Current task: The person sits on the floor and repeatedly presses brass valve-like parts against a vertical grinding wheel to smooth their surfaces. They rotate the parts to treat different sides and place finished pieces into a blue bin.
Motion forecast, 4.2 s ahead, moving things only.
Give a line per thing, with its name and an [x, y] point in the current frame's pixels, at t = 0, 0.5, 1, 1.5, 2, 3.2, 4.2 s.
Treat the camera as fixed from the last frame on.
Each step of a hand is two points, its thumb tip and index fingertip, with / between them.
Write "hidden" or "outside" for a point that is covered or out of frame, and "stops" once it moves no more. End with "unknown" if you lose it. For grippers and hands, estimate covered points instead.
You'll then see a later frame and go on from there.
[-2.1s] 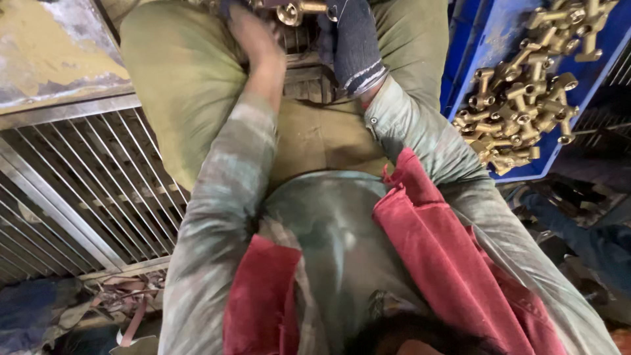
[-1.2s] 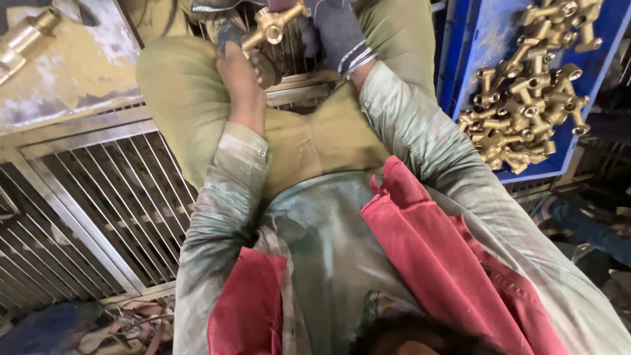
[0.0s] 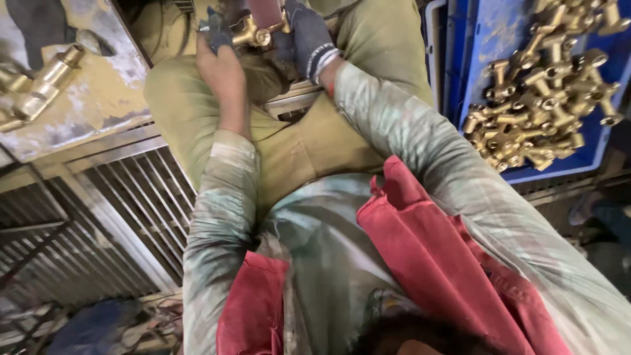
brass valve body: [257, 34] [286, 35] [291, 17] [323, 76] [254, 31] [286, 28] [247, 41]
left hand: [220, 41]/[216, 24] [247, 63]/[237, 40] [257, 31]/[265, 28] [273, 55]/[285, 46] [198, 33]/[207, 30] [237, 41]/[245, 38] [200, 44]/[203, 31]
right hand: [280, 9]/[275, 19] [316, 31]/[311, 39] [303, 27]/[310, 20] [310, 57]/[312, 48] [293, 24]/[290, 33] [325, 5]/[319, 22] [274, 26]/[272, 30]

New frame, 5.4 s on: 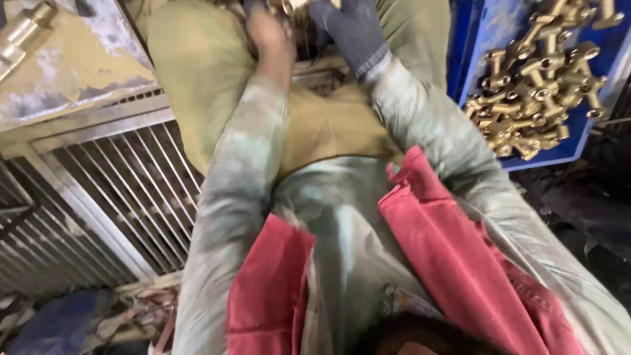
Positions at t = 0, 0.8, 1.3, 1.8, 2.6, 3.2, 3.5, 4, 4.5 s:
brass valve body: [299, 4] [307, 72] [281, 22] [276, 26] [274, 26] [309, 38] [295, 50] [275, 18] [276, 16]
left hand: [259, 1]/[269, 8] [275, 83]/[282, 46] [257, 38]/[256, 15] [254, 30]/[255, 15] [258, 33]/[259, 12] [262, 54]/[267, 29] [260, 56]/[265, 27] [252, 33]/[252, 11] [256, 30]/[261, 12]
right hand: [319, 11]/[319, 7] [298, 92]/[311, 36] [282, 46]/[278, 17] [287, 24]/[289, 11] [285, 28]/[287, 28] [308, 73]/[302, 26] [306, 64]/[302, 32] [288, 19]/[293, 20] unknown

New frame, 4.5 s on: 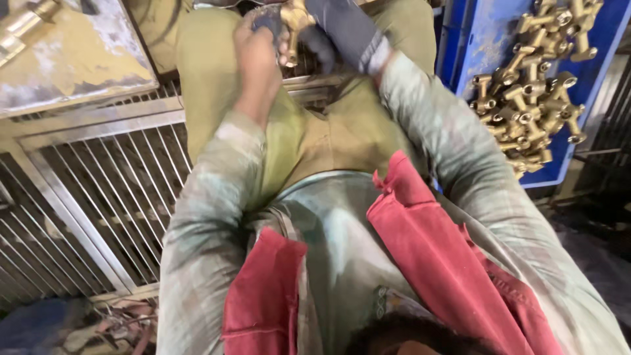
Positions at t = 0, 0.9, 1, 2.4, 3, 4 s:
brass valve body: [294, 20] [306, 14] [302, 13] [306, 16] [310, 22] [309, 23]
left hand: [274, 32]/[280, 15] [260, 35]/outside [253, 35]/outside [258, 45]/[250, 2] [254, 42]/[260, 31] [261, 40]/outside

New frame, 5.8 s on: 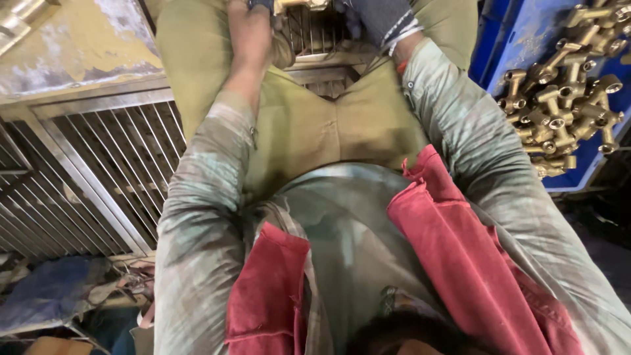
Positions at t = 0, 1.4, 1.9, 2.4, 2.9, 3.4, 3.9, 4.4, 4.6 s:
brass valve body: [309, 4] [321, 5] outside outside outside outside [338, 11] [313, 1] [311, 6]
left hand: [264, 6]/outside outside outside outside [284, 3]/outside outside [304, 42]/outside [294, 52]/[277, 5] [292, 44]/[276, 7]
right hand: [332, 9]/[341, 1] [352, 51]/outside [361, 12]/outside outside [385, 2]/outside outside outside outside outside

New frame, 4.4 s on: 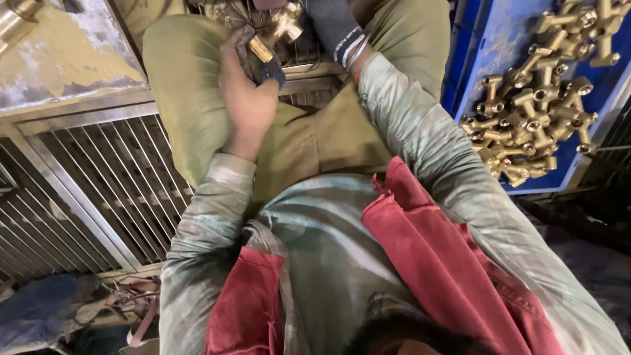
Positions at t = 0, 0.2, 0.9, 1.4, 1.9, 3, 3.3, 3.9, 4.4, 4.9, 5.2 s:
brass valve body: [283, 25] [282, 28] [276, 18] [308, 29] [289, 22] [297, 40] [298, 29] [301, 21] [297, 9] [289, 20] [281, 13]
left hand: [267, 74]/[246, 31] [265, 66]/[246, 32] [245, 44]/[222, 3] [234, 54]/[213, 9] [238, 29]/[238, 14] [252, 18]/[252, 0] [265, 10]/[269, 4] [262, 21]/[265, 18] [259, 19]/outside [253, 35]/outside [239, 13]/outside
right hand: outside/[307, 2] [302, 6]/[304, 10] [317, 8]/[318, 17] [340, 30]/[339, 17] [314, 24]/[316, 25] [343, 79]/[353, 38] [329, 58]/[343, 23] [344, 11]/[346, 7] [344, 14]/[340, 4] [334, 26]/[330, 9] outside/[320, 10]

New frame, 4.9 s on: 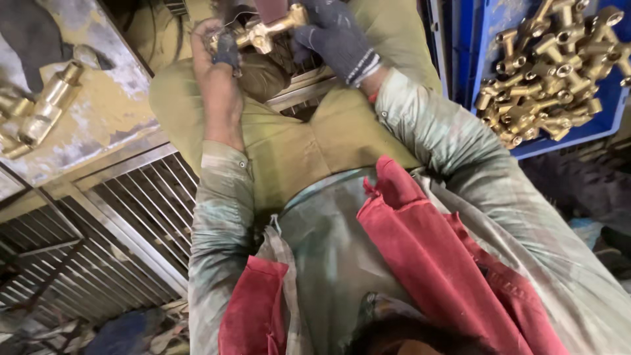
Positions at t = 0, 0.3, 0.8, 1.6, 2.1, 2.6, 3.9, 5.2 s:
brass valve body: [257, 35] [252, 29] [272, 47] [259, 48] [265, 37] [265, 37] [272, 41] [257, 45]
left hand: [232, 56]/[214, 22] [218, 39]/[213, 20] [252, 77]/[204, 51] [254, 81]/[230, 59] [232, 61]/[225, 47] [226, 79]/[196, 43] [223, 65]/[220, 56] [240, 62]/[241, 47]
right hand: [297, 29]/[291, 14] [284, 4]/[284, 17] [321, 25]/[312, 10] [275, 26]/[270, 18] unknown

